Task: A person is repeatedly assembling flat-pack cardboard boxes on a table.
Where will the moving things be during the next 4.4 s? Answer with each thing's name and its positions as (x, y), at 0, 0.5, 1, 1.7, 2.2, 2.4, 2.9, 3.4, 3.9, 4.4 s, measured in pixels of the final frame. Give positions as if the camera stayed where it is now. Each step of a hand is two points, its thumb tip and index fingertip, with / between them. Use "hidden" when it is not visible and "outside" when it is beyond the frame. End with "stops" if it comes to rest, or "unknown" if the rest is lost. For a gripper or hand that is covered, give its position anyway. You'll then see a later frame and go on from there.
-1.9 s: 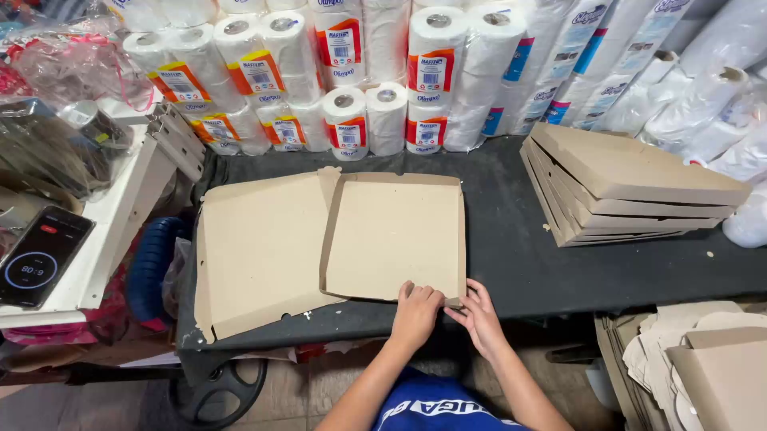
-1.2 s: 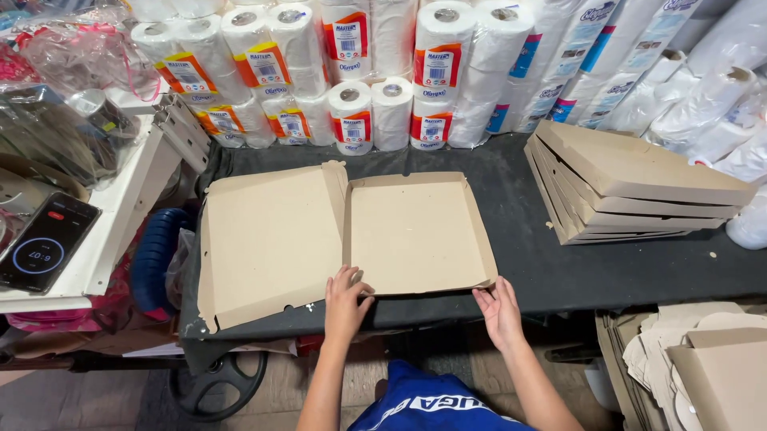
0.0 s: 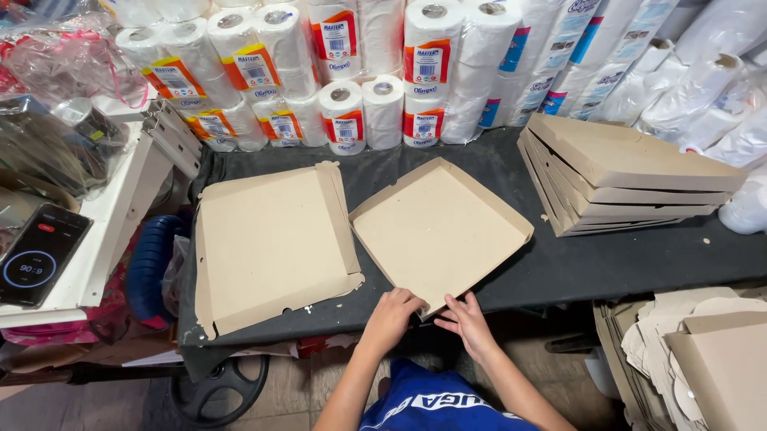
brown cardboard pizza box tray: (440, 235) (445, 238) (415, 243) (431, 244) (438, 242) (438, 242) (444, 248) (416, 249) (404, 247) (431, 236)
left hand: (415, 314)/(425, 309) (417, 306)/(410, 285) (400, 294)/(385, 297) (411, 302)/(409, 307) (388, 323)/(404, 321) (398, 319)/(404, 318) (409, 342)/(408, 302) (396, 306)/(391, 304) (422, 314)/(413, 313) (381, 301)/(396, 296)
right hand: (447, 297)/(449, 286) (470, 301)/(470, 287) (495, 285)/(468, 280) (460, 296)/(451, 291) (476, 285)/(468, 280) (460, 293)/(461, 283) (476, 300)/(484, 299) (483, 287)/(471, 281) (436, 328)/(423, 308) (484, 285)/(474, 279)

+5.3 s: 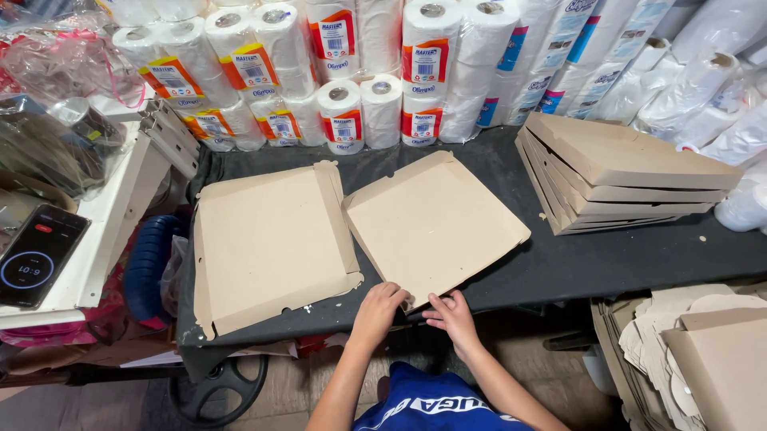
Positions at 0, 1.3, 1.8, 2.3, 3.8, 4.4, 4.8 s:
brown cardboard pizza box tray: (435, 230) (407, 248) (405, 247) (412, 248) (313, 269) (292, 260) (274, 243)
left hand: (404, 307)/(407, 301) (399, 308)/(390, 302) (350, 305)/(346, 289) (339, 305)/(348, 278) (257, 328)/(257, 326) (256, 336)/(234, 324) (228, 308)/(212, 297)
right hand: (431, 295)/(436, 294) (473, 296)/(465, 287) (476, 292)/(480, 288) (480, 284)/(477, 268) (401, 265)/(403, 262) (381, 267)/(385, 265) (354, 264)/(355, 242)

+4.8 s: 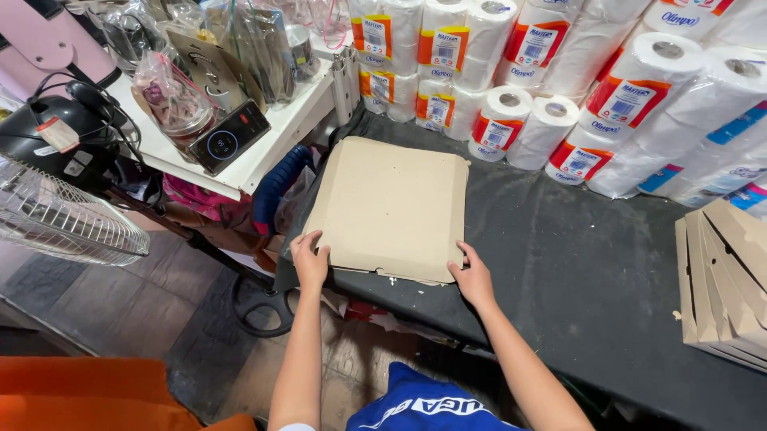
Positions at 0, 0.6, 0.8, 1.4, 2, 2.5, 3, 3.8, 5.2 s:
brown cardboard pizza box tray: (391, 211) (385, 207) (383, 206) (387, 208) (372, 206) stops
brown cardboard pizza box tray: (743, 245) (743, 245) (743, 245) (743, 245) (743, 245) (743, 245) outside outside (484, 245)
left hand: (327, 247)/(320, 231) (339, 238)/(323, 227) (340, 237)/(321, 226) (339, 245)/(326, 234) (456, 292)/(457, 287) (580, 306)/(578, 305) outside (736, 337)/(739, 325) (485, 341)/(491, 339)
right hand: (450, 263)/(459, 244) (436, 258)/(443, 241) (436, 261)/(441, 244) (444, 274)/(441, 259) (481, 305)/(480, 289) (613, 333)/(613, 315) (724, 347)/(731, 332) (668, 347)/(684, 325) (498, 341)/(500, 317)

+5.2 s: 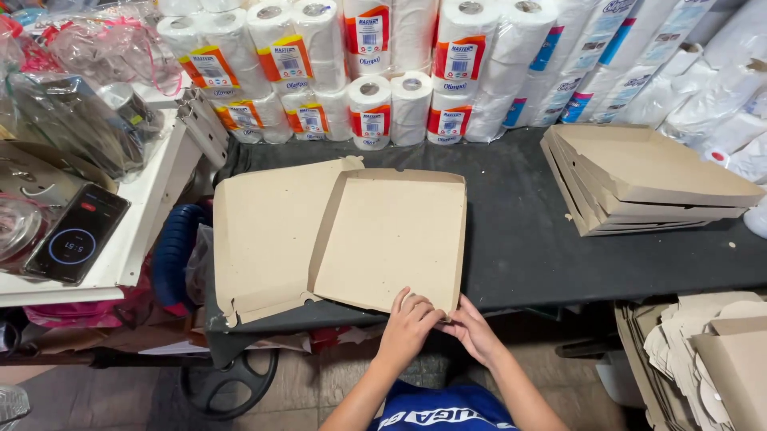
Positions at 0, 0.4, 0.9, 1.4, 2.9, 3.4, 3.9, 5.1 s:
brown cardboard pizza box tray: (392, 239) (397, 242) (416, 234) (436, 238) (420, 247) (413, 244) (434, 239) (438, 239)
left hand: (435, 319)/(440, 315) (451, 317)/(439, 305) (407, 297)/(401, 299) (454, 322)/(436, 321) (411, 303)/(407, 303) (438, 303)/(428, 306) (417, 305)/(413, 313) (419, 312)/(423, 314)
right hand: (449, 312)/(442, 290) (472, 296)/(455, 287) (482, 283)/(464, 283) (472, 289)/(463, 285) (487, 282)/(475, 275) (459, 311)/(443, 298) (487, 281)/(478, 280) (463, 295)/(459, 286)

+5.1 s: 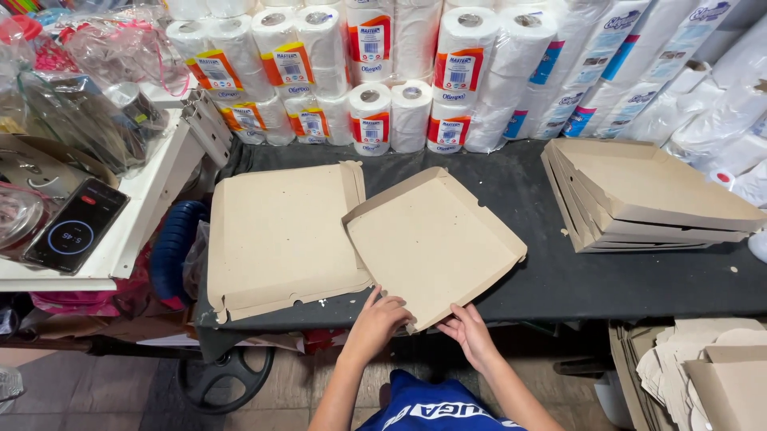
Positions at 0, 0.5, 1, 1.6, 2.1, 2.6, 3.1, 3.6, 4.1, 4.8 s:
brown cardboard pizza box tray: (433, 248) (432, 249) (430, 255) (405, 252) (425, 240) (437, 236) (419, 251) (407, 244) (394, 254) (329, 286)
left hand: (406, 320)/(410, 322) (417, 318)/(412, 319) (401, 309)/(402, 311) (425, 320)/(420, 319) (422, 341)/(420, 301) (390, 318)/(393, 317) (409, 341)/(420, 335) (397, 328)/(399, 332) (386, 319)/(383, 320) (388, 330)/(391, 319)
right hand: (452, 305)/(449, 296) (449, 308)/(450, 303) (470, 311)/(468, 299) (436, 329)/(423, 321) (486, 286)/(473, 287) (458, 297)/(459, 280) (454, 305)/(451, 293) (437, 312)/(437, 293) (449, 306)/(444, 292) (398, 313)/(390, 304)

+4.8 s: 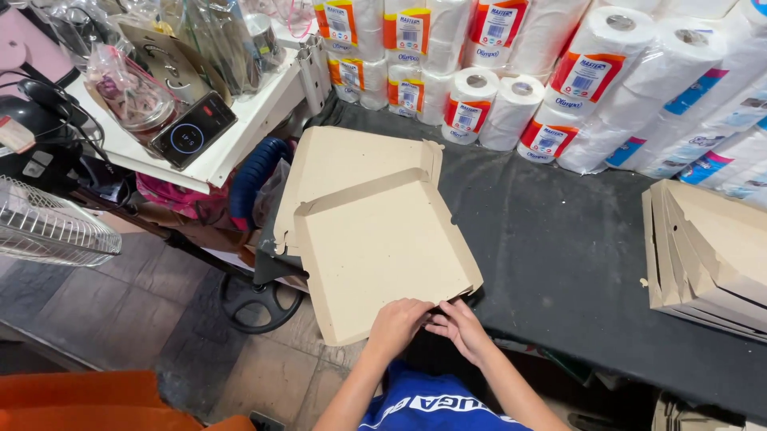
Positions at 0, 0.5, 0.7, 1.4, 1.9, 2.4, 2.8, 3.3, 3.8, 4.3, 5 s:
brown cardboard pizza box tray: (383, 255) (419, 252) (423, 250) (425, 272) (400, 274) (394, 246) (377, 198) (359, 194) stops
left hand: (428, 315)/(434, 305) (414, 376)/(417, 325) (395, 352)/(418, 327) (330, 338)/(351, 328) (295, 318)/(256, 286) (331, 297)/(317, 278) (308, 276)/(293, 267) (291, 228)/(264, 210) (295, 223)/(291, 215) (296, 221)/(294, 213) (323, 229)/(318, 218)
right hand: (441, 303)/(435, 291) (493, 287)/(487, 281) (499, 287)/(495, 277) (478, 265)/(490, 235) (468, 280)/(472, 260) (449, 277)/(459, 258) (451, 251)/(454, 242) (424, 230)/(433, 223) (412, 235)/(436, 214) (411, 240)/(431, 228) (445, 285)/(453, 269)

